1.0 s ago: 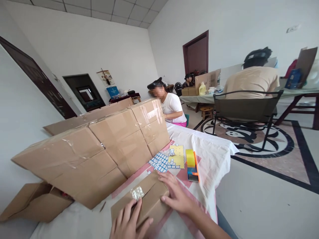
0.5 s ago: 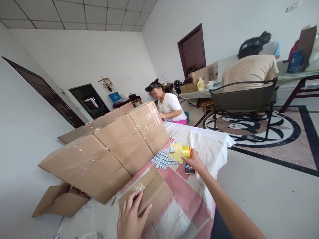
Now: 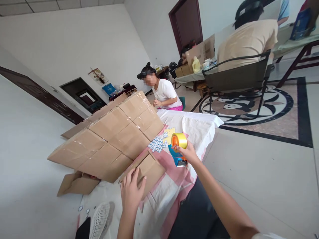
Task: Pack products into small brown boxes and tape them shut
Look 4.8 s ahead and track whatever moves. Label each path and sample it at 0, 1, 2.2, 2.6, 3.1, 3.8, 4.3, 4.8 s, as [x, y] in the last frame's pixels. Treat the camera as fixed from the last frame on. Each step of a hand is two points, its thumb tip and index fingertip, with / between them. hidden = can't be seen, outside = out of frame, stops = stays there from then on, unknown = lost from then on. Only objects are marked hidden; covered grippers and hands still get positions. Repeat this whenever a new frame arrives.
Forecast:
tape dispenser with yellow roll: [178, 148] [177, 156] [177, 141] stops
strip of clear tape: hidden hidden [123, 214] [138, 198] [137, 193] [135, 170] [131, 169] [132, 167]
left hand: [144, 177]/[140, 168] [180, 182]/[184, 191] [129, 211]/[118, 208] [140, 199]/[128, 197] [142, 195]/[131, 194] [127, 174]/[127, 170] [131, 178]/[130, 171] [131, 179]/[129, 172]
right hand: [176, 146]/[177, 141] [182, 145]/[175, 148] [176, 133]/[178, 135] [145, 191]/[145, 190] [140, 191]/[139, 190] [137, 169]/[139, 169] [131, 166]/[132, 167] [132, 168]/[132, 163]

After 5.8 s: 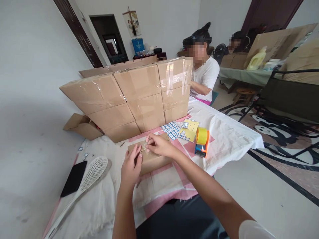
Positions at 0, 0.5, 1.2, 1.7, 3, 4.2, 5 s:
strip of clear tape: [144, 145] [145, 148] [144, 150] [146, 151] [144, 147] [141, 152] [146, 148]
left hand: [141, 155]/[138, 144] [147, 161]/[143, 153] [146, 162]/[147, 154] [146, 162]/[147, 156] [143, 154]/[135, 148] [134, 158]/[134, 156] [141, 159]/[143, 153]

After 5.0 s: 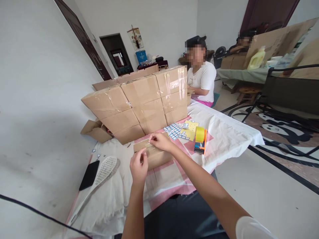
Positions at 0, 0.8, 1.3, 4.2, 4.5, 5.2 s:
small brown cardboard box: [153, 153] [153, 153] [154, 154] [199, 107] stops
small brown cardboard box: [97, 131] [97, 131] [97, 131] [94, 126] [79, 132] [139, 151]
red snack packet: hidden hidden hidden hidden [102, 136] [192, 110]
left hand: [144, 154]/[145, 149] [151, 156]/[152, 151] [155, 154]/[154, 148] [99, 127]/[98, 127] [83, 144]/[87, 139] [127, 156]/[129, 159]
right hand: [150, 142]/[150, 143] [152, 140]/[151, 142] [164, 129]/[166, 115] unknown

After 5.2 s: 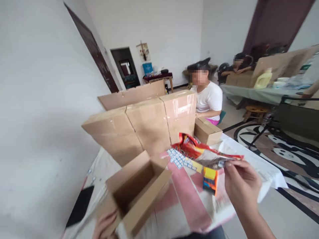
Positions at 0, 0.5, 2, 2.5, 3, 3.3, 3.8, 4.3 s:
small brown cardboard box: [139, 191] [162, 186] [166, 176] [169, 173] [170, 175] [169, 177] [168, 180] [170, 181]
red snack packet: [205, 153] [161, 183] hidden hidden hidden hidden hidden hidden
left hand: [125, 199]/[126, 200] [143, 201]/[142, 203] unknown
right hand: [224, 162]/[227, 163] [176, 177]/[173, 180] [185, 181]/[184, 159] [183, 164]/[179, 158] [189, 169]/[182, 170] [222, 162]/[223, 162] [204, 172]/[203, 171] [209, 170]/[206, 171]

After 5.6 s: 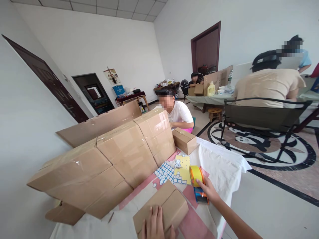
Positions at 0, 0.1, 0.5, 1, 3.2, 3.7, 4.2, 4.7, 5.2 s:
tape dispenser with yellow roll: [198, 183] [198, 182] [198, 182] [197, 182] [220, 200] [204, 215] [201, 215] [204, 179] [202, 174]
small brown cardboard box: [160, 211] [160, 211] [153, 199] [153, 200] [150, 206] stops
strip of clear tape: hidden hidden hidden hidden hidden [170, 175] [181, 179] [164, 182] [162, 189]
left hand: [166, 220]/[157, 204] [167, 222]/[158, 204] [156, 210]/[152, 194] [155, 209]/[152, 196] unknown
right hand: [196, 178]/[193, 178] [196, 178]/[194, 178] [195, 177]/[193, 178] [196, 177]/[193, 177] [231, 178]/[223, 194] [211, 189]/[205, 216] [203, 214]/[192, 198] [199, 173]/[202, 166] [176, 177]/[174, 179]

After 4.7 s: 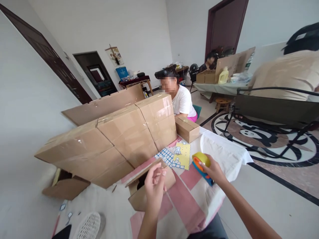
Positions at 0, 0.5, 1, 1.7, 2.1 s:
strip of clear tape: [162, 166] [161, 172] [159, 177] [157, 178] [153, 169]
left hand: [163, 170]/[160, 164] [163, 184]/[158, 172] [159, 190]/[154, 177] [150, 184]/[145, 172] [149, 184]/[145, 172]
right hand: [199, 161]/[202, 155] [175, 162]/[173, 165] [157, 177]/[156, 180] [157, 172]/[157, 166] [156, 177]/[152, 168]

